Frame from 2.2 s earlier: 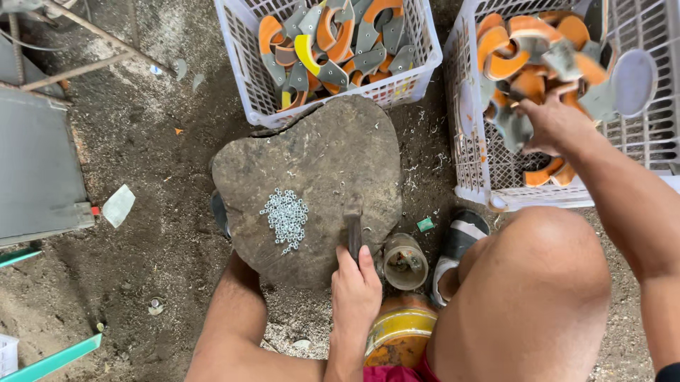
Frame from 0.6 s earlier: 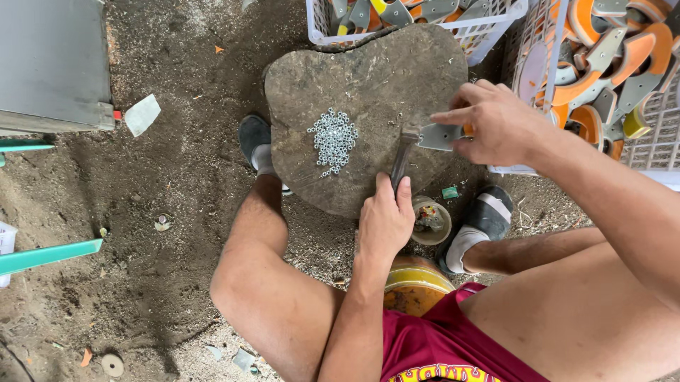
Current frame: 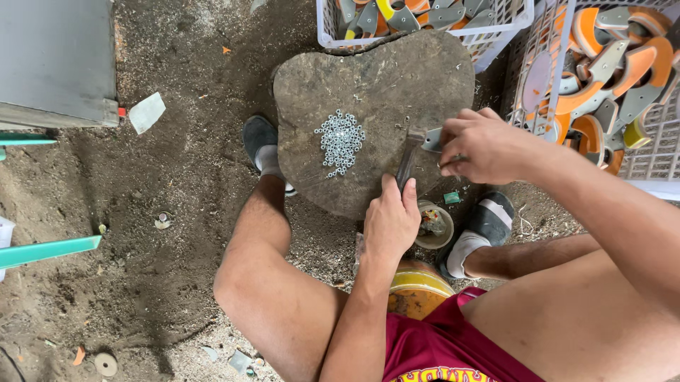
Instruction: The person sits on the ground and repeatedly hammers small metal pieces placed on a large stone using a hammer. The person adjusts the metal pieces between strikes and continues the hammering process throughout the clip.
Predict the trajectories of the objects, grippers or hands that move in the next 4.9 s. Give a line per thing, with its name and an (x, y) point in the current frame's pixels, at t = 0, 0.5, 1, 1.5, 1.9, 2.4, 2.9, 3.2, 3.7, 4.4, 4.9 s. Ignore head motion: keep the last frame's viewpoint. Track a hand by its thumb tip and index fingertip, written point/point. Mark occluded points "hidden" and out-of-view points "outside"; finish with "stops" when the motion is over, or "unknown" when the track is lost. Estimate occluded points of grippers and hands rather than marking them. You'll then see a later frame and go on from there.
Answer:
metal hammer: (409, 157) (415, 155) (415, 155) (411, 153) (413, 155) (414, 157) (412, 157) (411, 158) (411, 158) (434, 197) (429, 195)
curved orange piece with gray metal plate: (438, 139) (455, 131) (427, 133) (427, 133) (446, 132) (452, 133) (452, 133) (454, 134) (467, 131) (488, 125) (493, 125)
left hand: (412, 179)/(396, 181) (414, 180)/(399, 182) (414, 181)/(398, 189) (414, 181)/(397, 190) (414, 182)/(394, 180) (415, 184)/(394, 182) (416, 184)/(395, 182) (415, 185)/(397, 186) (415, 185)/(396, 186) (462, 195)/(452, 188) (451, 203)/(443, 190)
right hand: (449, 174)/(445, 163) (462, 143)/(461, 120) (365, 118)/(361, 112) (397, 102)/(395, 94) (463, 135)/(454, 128) (466, 141)/(452, 134) (460, 145)/(449, 134) (458, 145)/(453, 138) (466, 146)/(460, 120) (482, 143)/(478, 121) (483, 143)/(477, 125)

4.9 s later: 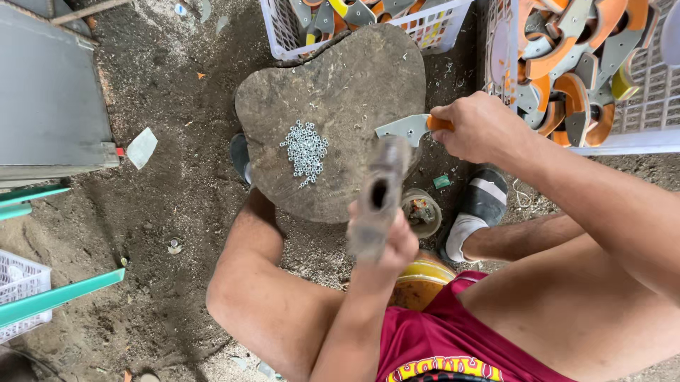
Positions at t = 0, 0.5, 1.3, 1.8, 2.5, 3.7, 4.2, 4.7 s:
metal hammer: (379, 199) (363, 237) (365, 158) (366, 154) (365, 156) (362, 158) (361, 162) (384, 159)
curved orange piece with gray metal plate: (422, 125) (419, 127) (405, 133) (338, 149) (338, 149) (383, 139) (403, 131) (415, 129)
left hand: (400, 206)/(394, 193) (401, 214)/(401, 202) (372, 183)/(361, 188) (372, 180)/(360, 191) (371, 182)/(357, 190) (370, 183)/(359, 191) (369, 186)/(358, 190) (389, 183)/(375, 186)
right hand: (440, 134)/(434, 116) (440, 135)/(432, 116) (430, 134)/(431, 112) (313, 120)/(305, 115) (386, 113)/(383, 106) (403, 124)/(393, 115) (412, 140)/(419, 120) (420, 135)/(422, 119)

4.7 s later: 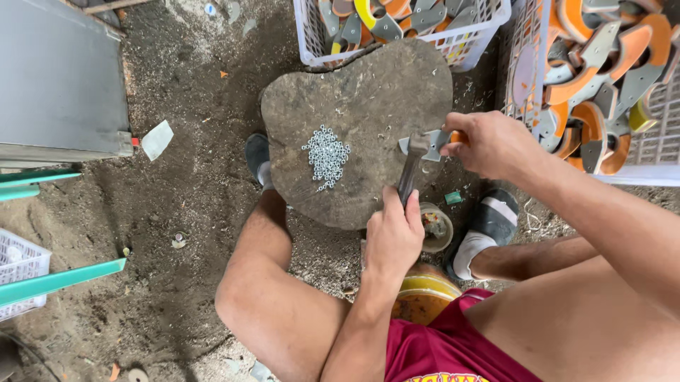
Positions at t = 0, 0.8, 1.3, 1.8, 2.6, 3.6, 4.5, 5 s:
metal hammer: (411, 167) (340, 247) (371, 180) (395, 179) (393, 178) (393, 172) stops
curved orange piece with gray metal plate: (442, 140) (437, 141) (446, 146) (430, 93) (405, 15) stops
curved orange piece with beige metal plate: hidden hidden hidden hidden (610, 43) (447, 142) (423, 152) (441, 144)
left hand: (415, 190)/(399, 192) (388, 232)/(389, 230) (384, 198)/(377, 204) (403, 198)/(391, 201) (399, 194)/(386, 197) (398, 194)/(390, 199) (398, 191)/(382, 189) (398, 191)/(383, 191)

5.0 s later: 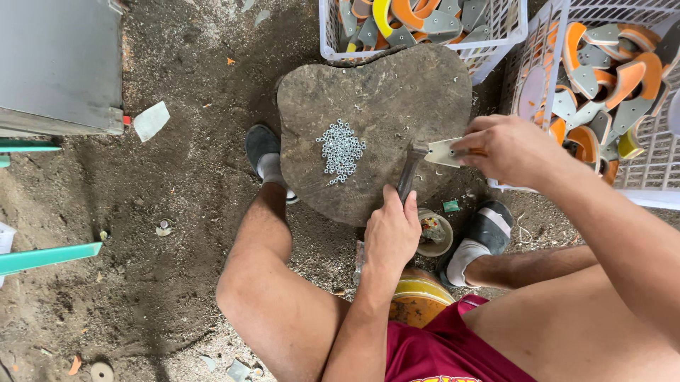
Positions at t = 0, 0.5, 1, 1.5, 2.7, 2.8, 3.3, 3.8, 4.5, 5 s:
metal hammer: (410, 170) (412, 168) (412, 171) (412, 172) (412, 168) (414, 169) (413, 170) (412, 172) (421, 177) (458, 169)
curved orange piece with beige metal plate: (459, 150) (468, 147) (459, 151) (460, 144) (462, 145) (462, 145) (454, 150) (455, 153) (467, 154) (474, 148)
left hand: (413, 193)/(396, 193) (413, 193)/(396, 193) (413, 195)/(395, 194) (415, 196)/(400, 199) (413, 193)/(398, 198) (413, 193)/(397, 195) (413, 195)/(398, 195) (413, 197)/(394, 191) (425, 204)/(411, 208) (459, 195)/(440, 195)
right hand: (469, 159)/(460, 149) (479, 136)/(472, 132) (479, 145)/(475, 130) (467, 153)/(466, 130) (395, 123)/(391, 115) (431, 120)/(427, 112) (468, 155)/(455, 147) (472, 161)/(456, 151) (479, 163)/(478, 143) (485, 160)/(481, 140)

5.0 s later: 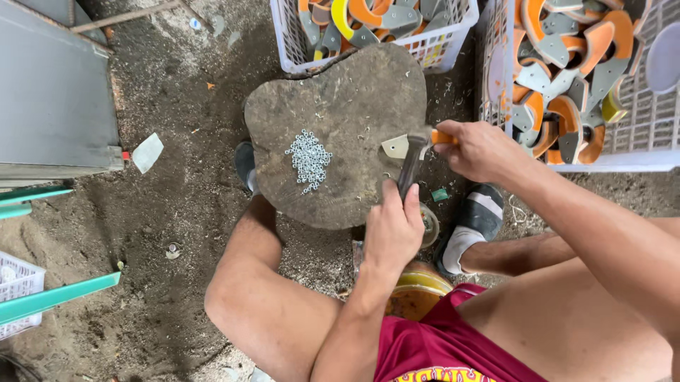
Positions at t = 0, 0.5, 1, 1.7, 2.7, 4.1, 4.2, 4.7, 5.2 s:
metal hammer: (410, 163) (414, 162) (373, 171) (376, 169) (372, 173) (368, 183) (352, 231) (359, 181) (371, 181)
curved orange piece with beige metal plate: (427, 140) (424, 136) (420, 140) (398, 156) (403, 154) (425, 142) (422, 145) (438, 147) (318, 31)
left hand: (414, 189)/(399, 190) (412, 194)/(397, 195) (378, 195)/(366, 198) (379, 194)/(369, 205) (380, 195)/(366, 200) (382, 225)/(377, 216) (379, 240)/(382, 236) (372, 200)/(370, 208) (381, 200)/(373, 202)
right hand: (442, 151)/(438, 132) (440, 150)/(438, 131) (429, 145)/(436, 129) (322, 139)/(320, 133) (398, 154)/(390, 145) (414, 165)/(409, 137) (413, 165)/(406, 137) (435, 160)/(406, 134) outside

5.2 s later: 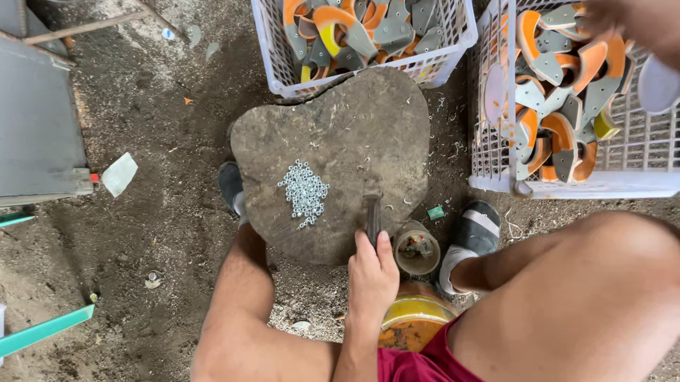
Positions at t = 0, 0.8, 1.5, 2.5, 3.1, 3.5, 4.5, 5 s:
metal hammer: (372, 213) (375, 211) (374, 208) (382, 207) (383, 204) (381, 205) (378, 207) (372, 311)
curved orange piece with gray metal plate: hidden (579, 105) (426, 168) (397, 192) (397, 192) (401, 187) (413, 186) (418, 181)
left hand: (383, 235)/(374, 234) (385, 234)/(373, 232) (382, 235)/(377, 239) (387, 233)/(375, 235) (387, 232)/(376, 238) (385, 234)/(373, 235) (384, 235)/(374, 239) (406, 275)/(390, 259)
right hand: outside (563, 77)/(565, 91) (458, 194)/(440, 187) (324, 168)/(311, 163) (331, 148)/(332, 142) (421, 186)/(413, 177) (423, 183)/(425, 157) (431, 180)/(427, 164)

